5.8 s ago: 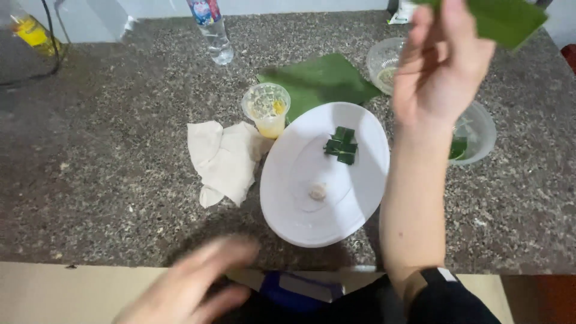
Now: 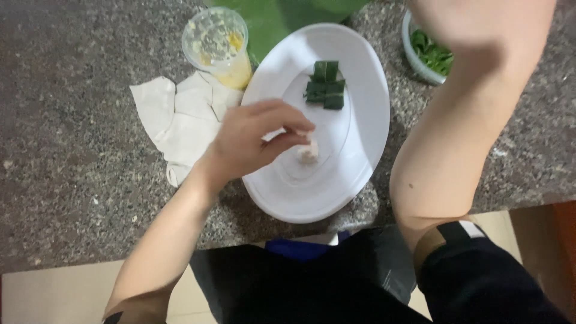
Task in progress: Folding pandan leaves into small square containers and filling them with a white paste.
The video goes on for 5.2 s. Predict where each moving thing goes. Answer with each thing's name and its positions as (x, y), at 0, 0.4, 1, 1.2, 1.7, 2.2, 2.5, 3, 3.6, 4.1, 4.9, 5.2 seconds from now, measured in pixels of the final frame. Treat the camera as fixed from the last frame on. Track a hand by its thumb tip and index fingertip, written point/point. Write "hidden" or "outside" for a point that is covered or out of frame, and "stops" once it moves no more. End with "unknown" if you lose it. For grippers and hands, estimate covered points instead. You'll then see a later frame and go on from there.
small piece of white paste: (306, 138) outside outside outside outside outside outside outside outside outside outside outside
left hand: (313, 140)/(310, 136) outside outside outside outside outside outside outside outside outside outside outside

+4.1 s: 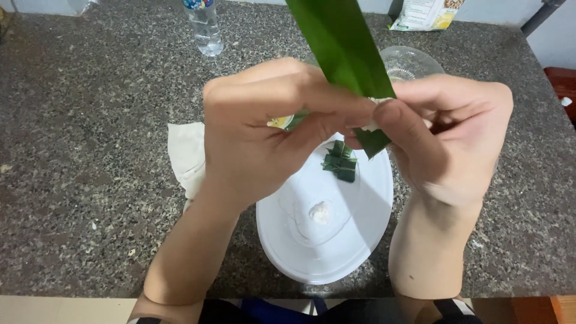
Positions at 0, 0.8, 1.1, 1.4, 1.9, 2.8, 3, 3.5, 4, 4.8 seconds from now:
long green pandan leaf strip: (345, 56) (316, 43) (318, 48) (272, 55) (258, 52) (252, 51) (242, 55) (237, 55) (233, 57) (237, 50)
small piece of white paste: (375, 112) (365, 105) (360, 107) (364, 115) (368, 110) (366, 107) (370, 106) (374, 106) (379, 110) (382, 100)
left hand: (354, 108)/(371, 110) (354, 104)/(345, 104) (349, 100)/(359, 89) (358, 111)/(368, 96) (348, 109)/(369, 91) (354, 112)/(366, 92) (357, 110)/(368, 93) (356, 101)/(367, 87) (365, 116)/(378, 98) (367, 109)/(375, 89)
right hand: (383, 107)/(373, 86) (348, 117)/(361, 78) (356, 116)/(364, 67) (348, 119)/(359, 61) (354, 117)/(376, 41) (369, 107)/(401, 23) (362, 106)/(404, 24) (374, 103)/(418, 22) (368, 111)/(419, 24) (397, 94)/(449, 2)

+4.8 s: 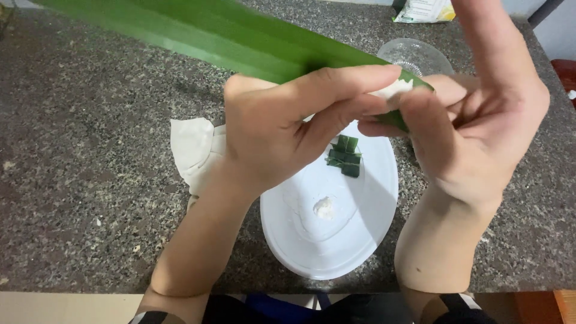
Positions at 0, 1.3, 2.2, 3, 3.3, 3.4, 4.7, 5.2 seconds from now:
long green pandan leaf strip: (243, 40) (242, 44) (244, 35) (228, 59) (242, 43) (241, 45) (255, 39) (262, 40)
small piece of white paste: (392, 91) (397, 86) (386, 88) (392, 77) (393, 73) (392, 74) (389, 77) (383, 78)
left hand: (378, 100)/(387, 79) (377, 90)/(375, 67) (358, 79)/(373, 63) (363, 76)/(369, 53) (373, 96)/(373, 52) (371, 95)/(373, 55) (371, 82)/(365, 49) (364, 84)/(358, 56)
right hand: (407, 85)/outside (375, 89)/outside (394, 80)/outside (377, 88)/outside (389, 84)/outside (386, 85)/outside (385, 86)/(432, 60) (414, 72)/(489, 4)

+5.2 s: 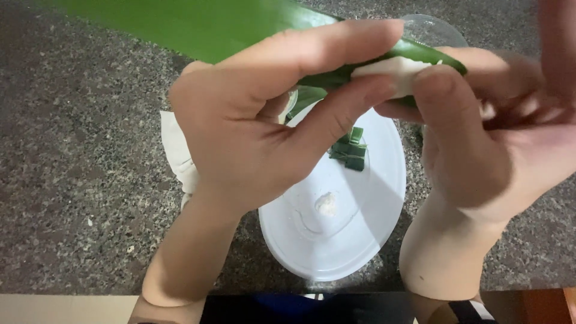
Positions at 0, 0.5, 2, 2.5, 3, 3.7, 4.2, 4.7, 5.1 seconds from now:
long green pandan leaf strip: (243, 27) (243, 28) (258, 30) (240, 33) (242, 23) (250, 25) (247, 32) (216, 49) (212, 48)
small piece of white paste: (398, 73) (392, 65) (394, 84) (397, 84) (393, 80) (403, 85) (404, 81) (412, 77) (389, 98)
left hand: (375, 85)/(367, 47) (378, 71)/(368, 31) (369, 71)/(378, 49) (374, 78)/(374, 55) (374, 92)/(370, 29) (371, 88)/(375, 38) (370, 74)/(378, 45) (389, 89)/(394, 63) (375, 80)/(381, 63)
right hand: (436, 64)/outside (383, 81)/outside (415, 70)/outside (384, 90)/outside (403, 82)/outside (379, 92)/outside (374, 82)/outside (401, 64)/outside (417, 73)/outside

